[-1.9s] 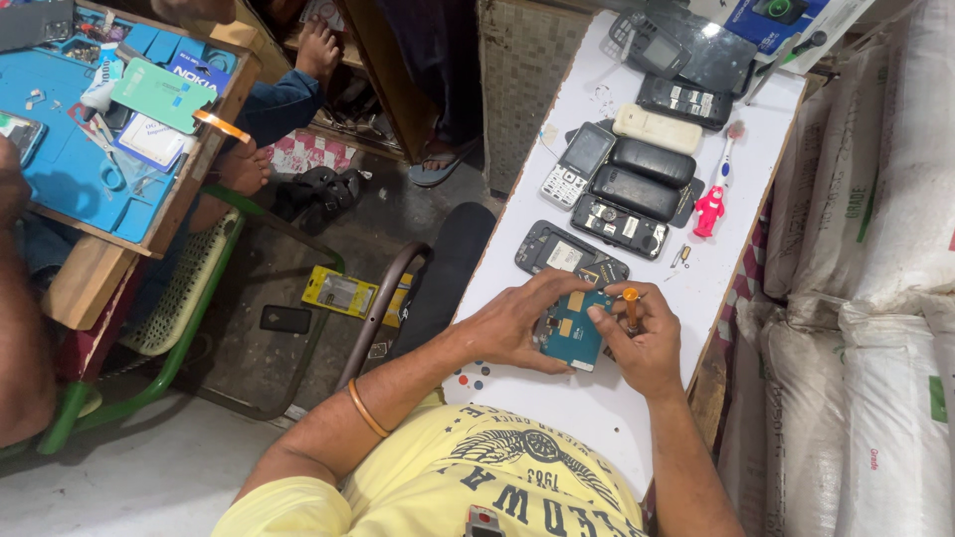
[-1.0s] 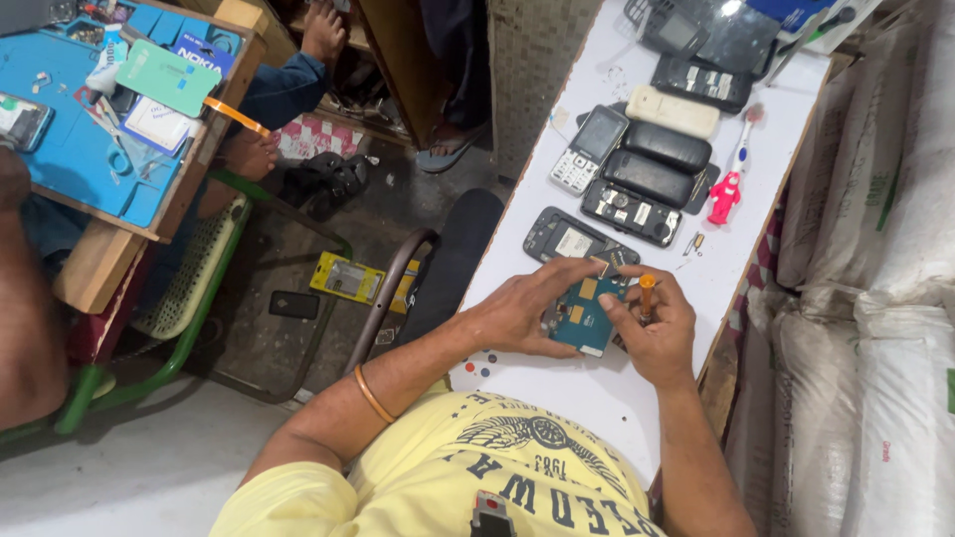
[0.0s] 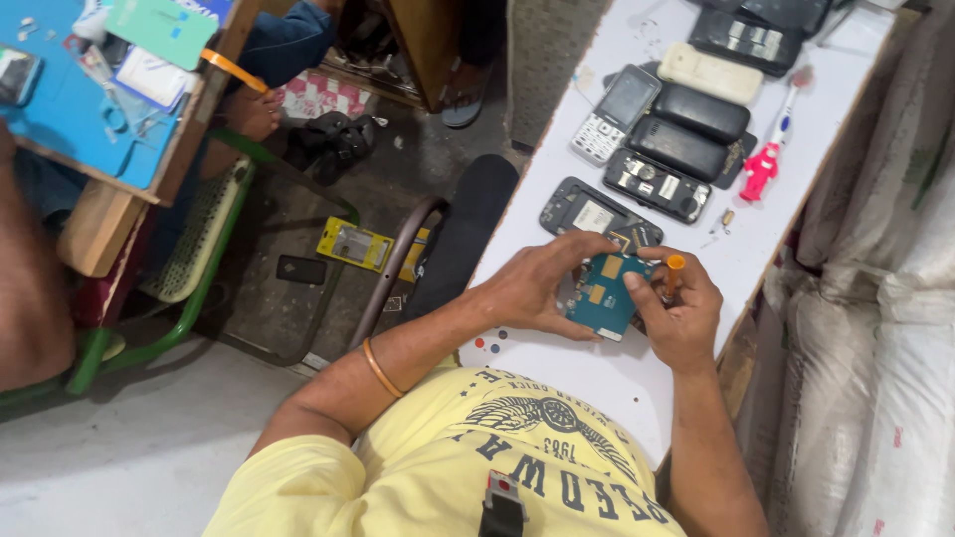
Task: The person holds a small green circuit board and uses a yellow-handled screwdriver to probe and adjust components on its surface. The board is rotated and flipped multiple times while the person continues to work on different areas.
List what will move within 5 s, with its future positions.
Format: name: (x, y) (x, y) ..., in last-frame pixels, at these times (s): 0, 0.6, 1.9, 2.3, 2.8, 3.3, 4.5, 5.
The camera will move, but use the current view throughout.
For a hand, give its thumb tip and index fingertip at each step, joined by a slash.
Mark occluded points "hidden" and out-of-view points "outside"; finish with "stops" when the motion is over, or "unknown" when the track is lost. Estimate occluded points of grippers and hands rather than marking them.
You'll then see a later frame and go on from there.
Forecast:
yellow-orange screwdriver: (673, 273) (665, 279) (663, 279) (658, 281) (657, 283) (655, 283) (660, 280) (650, 284)
right hand: (630, 277)/(643, 255) (629, 283)/(637, 264) (622, 286)/(645, 244) (619, 288)/(649, 249) (618, 289)/(646, 252) stops

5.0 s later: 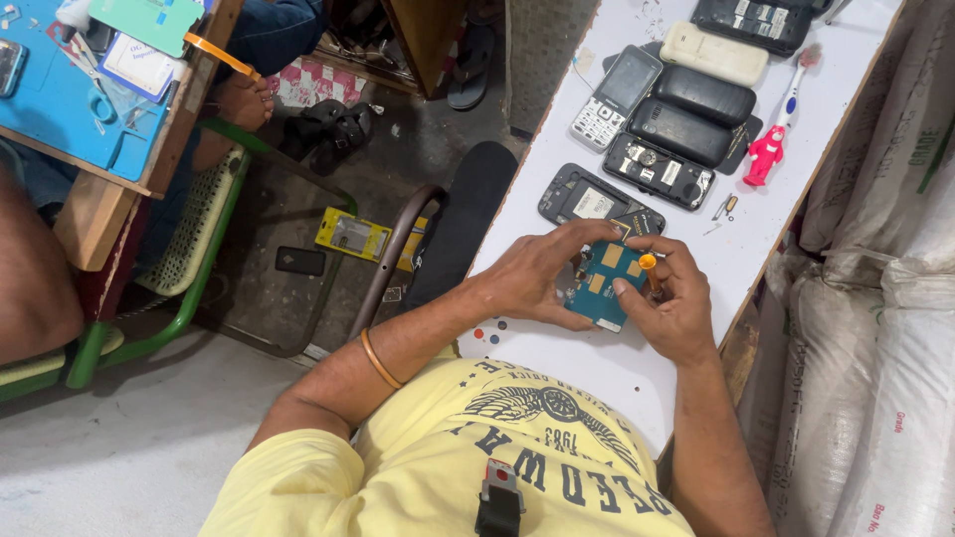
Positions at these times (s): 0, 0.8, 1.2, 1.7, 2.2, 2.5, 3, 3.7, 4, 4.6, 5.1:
yellow-orange screwdriver: (651, 272) (654, 273) (655, 271) (652, 268) (660, 269) (658, 270) (635, 295) (630, 298) (638, 286) stops
left hand: (592, 327)/(611, 234) (589, 331)/(615, 234) (592, 329)/(616, 232) (591, 329)/(613, 235) (585, 347)/(608, 230) (582, 349)/(605, 237) (581, 343)/(602, 236) stops
right hand: (617, 284)/(634, 242) (617, 286)/(632, 247) (617, 283)/(632, 242) (615, 285)/(630, 246) (621, 284)/(634, 243) (619, 288)/(631, 244) (602, 360)/(625, 247) (597, 351)/(618, 250) (598, 339)/(637, 229) stops

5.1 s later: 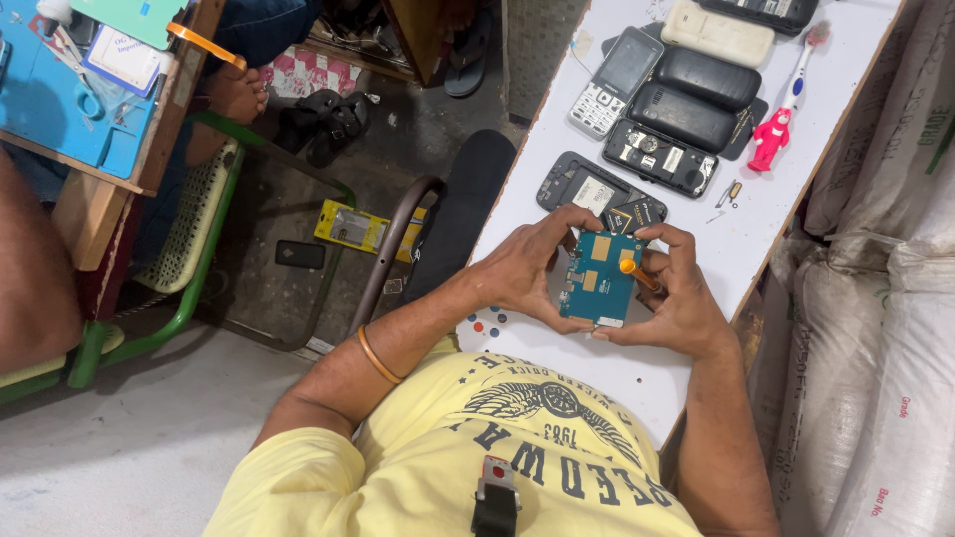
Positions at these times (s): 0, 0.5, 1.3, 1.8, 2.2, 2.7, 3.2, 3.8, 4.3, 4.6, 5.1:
teal-green circuit board: (601, 279) (605, 278) (603, 280) (604, 251) (616, 243) (613, 246) (618, 240) (595, 258) (623, 234) (618, 232) (593, 225)
yellow-orange screwdriver: (639, 274) (641, 275) (634, 280) (631, 269) (651, 258) (647, 271) (661, 257) (680, 253) (718, 242) (712, 242) (720, 260)
left hand: (582, 329)/(596, 223) (586, 330)/(601, 217) (580, 332)/(603, 227) (581, 296)/(602, 192) (584, 259)/(602, 207) (578, 253)/(596, 240) (585, 251)/(585, 242) (580, 239)/(589, 239) (595, 294)/(603, 190) (590, 278)/(600, 188) (583, 239)/(589, 188)
right hand: (601, 333)/(642, 232) (601, 336)/(640, 230) (604, 353)/(627, 233) (598, 313)/(647, 200) (625, 262)/(633, 250) (625, 263)/(627, 244) (637, 252)/(641, 245) (640, 250)/(680, 194) (671, 237)/(705, 193) (664, 240)/(689, 199) (731, 244)/(680, 244)

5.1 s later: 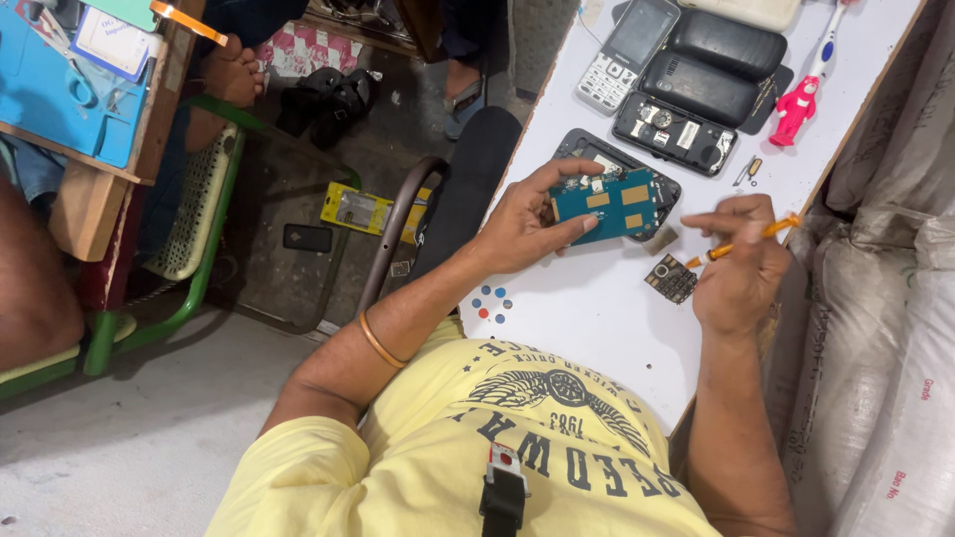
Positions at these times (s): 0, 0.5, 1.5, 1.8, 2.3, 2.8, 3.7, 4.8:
yellow-orange screwdriver: (739, 243) (681, 253) (696, 254) (681, 243) (687, 243) (688, 244) (661, 252) (677, 257)
left hand: (593, 222)/(600, 168) (592, 216)/(600, 174) (587, 208)/(594, 170) (587, 212)/(599, 169) (590, 231)/(607, 175) (590, 214)/(598, 162) (590, 210)/(598, 172) (585, 196)/(590, 156)
right hand: (751, 226)/(696, 226) (657, 232)/(652, 215) (677, 230)/(671, 219) (662, 223)/(666, 210) (664, 226)/(669, 211) (667, 223)/(673, 210) (641, 233)/(649, 216) (656, 235)/(661, 227)

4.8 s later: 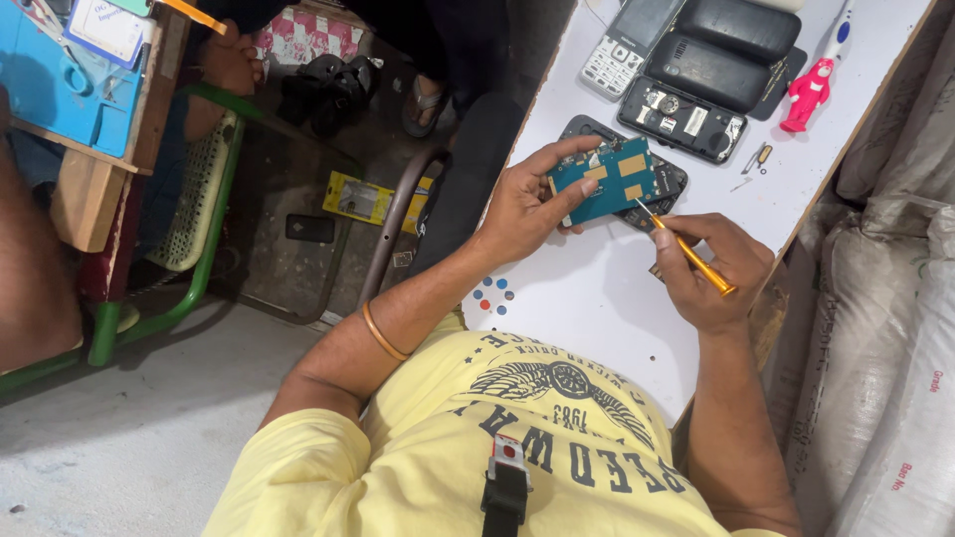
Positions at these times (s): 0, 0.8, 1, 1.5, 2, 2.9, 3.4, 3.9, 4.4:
teal-green circuit board: (603, 182) (599, 184) (601, 185) (600, 186) (611, 223) (614, 242) (624, 225) (633, 214) (590, 262)
yellow-orange screwdriver: (686, 251) (675, 254) (675, 253) (670, 265) (717, 230) (674, 254) (687, 244) (695, 240) (650, 265)
left hand: (592, 187)/(598, 145) (589, 188)/(598, 148) (592, 191)/(599, 149) (589, 191)/(598, 151) (602, 221)/(614, 189) (614, 231)/(619, 208) (614, 273)/(632, 186) (609, 210)/(604, 164) (569, 155)/(544, 103)
right hand: (665, 227)/(671, 219) (651, 233)/(656, 224) (650, 231)/(655, 223) (647, 243)/(650, 235) (679, 226)/(694, 193) (617, 285)/(654, 207) (630, 263)/(678, 192) (637, 261)/(682, 190) (608, 304)/(629, 229)

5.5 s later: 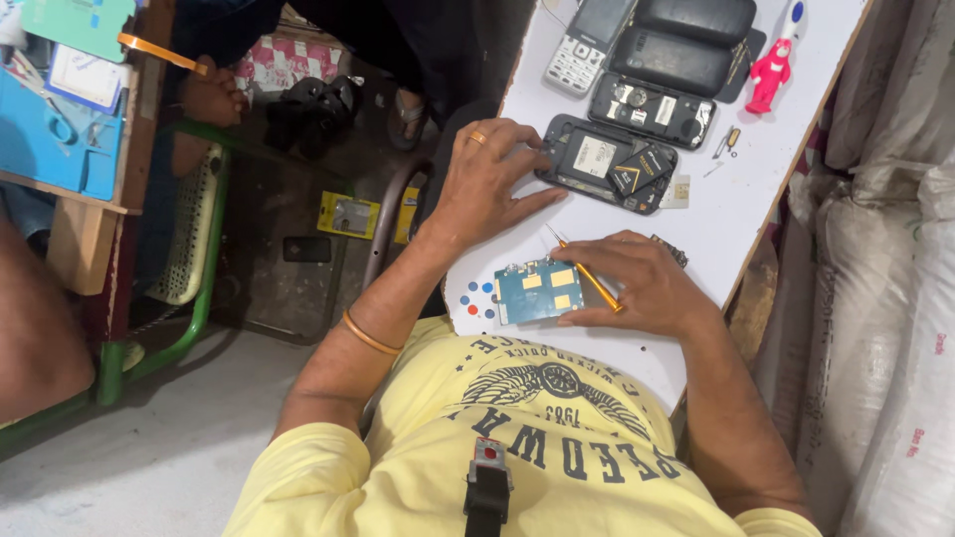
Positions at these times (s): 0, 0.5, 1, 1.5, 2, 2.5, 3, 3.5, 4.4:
teal-green circuit board: (539, 291) (544, 277) (753, 197) (726, 196) (611, 191) (599, 197) (598, 207) stops
yellow-orange screwdriver: (589, 276) (598, 266) (780, 199) (772, 207) (684, 222) (670, 224) (659, 220) stops
small dark keypad board: (670, 254) (669, 254) (668, 254) (645, 256) (577, 148) stops
left hand: (558, 198)/(543, 168) (559, 194)/(542, 170) (631, 284)/(658, 250) (623, 264)/(646, 252) (550, 185)/(557, 136) (581, 245)/(564, 142) (576, 240)/(566, 155) (574, 242)/(563, 153) (573, 253)/(554, 163)
right hand: (565, 325)/(555, 253) (571, 312)/(568, 242) (793, 255)/(773, 170) (771, 258)/(756, 176) (609, 243)/(673, 184) (601, 247)/(656, 186) (596, 252)/(645, 186) stops

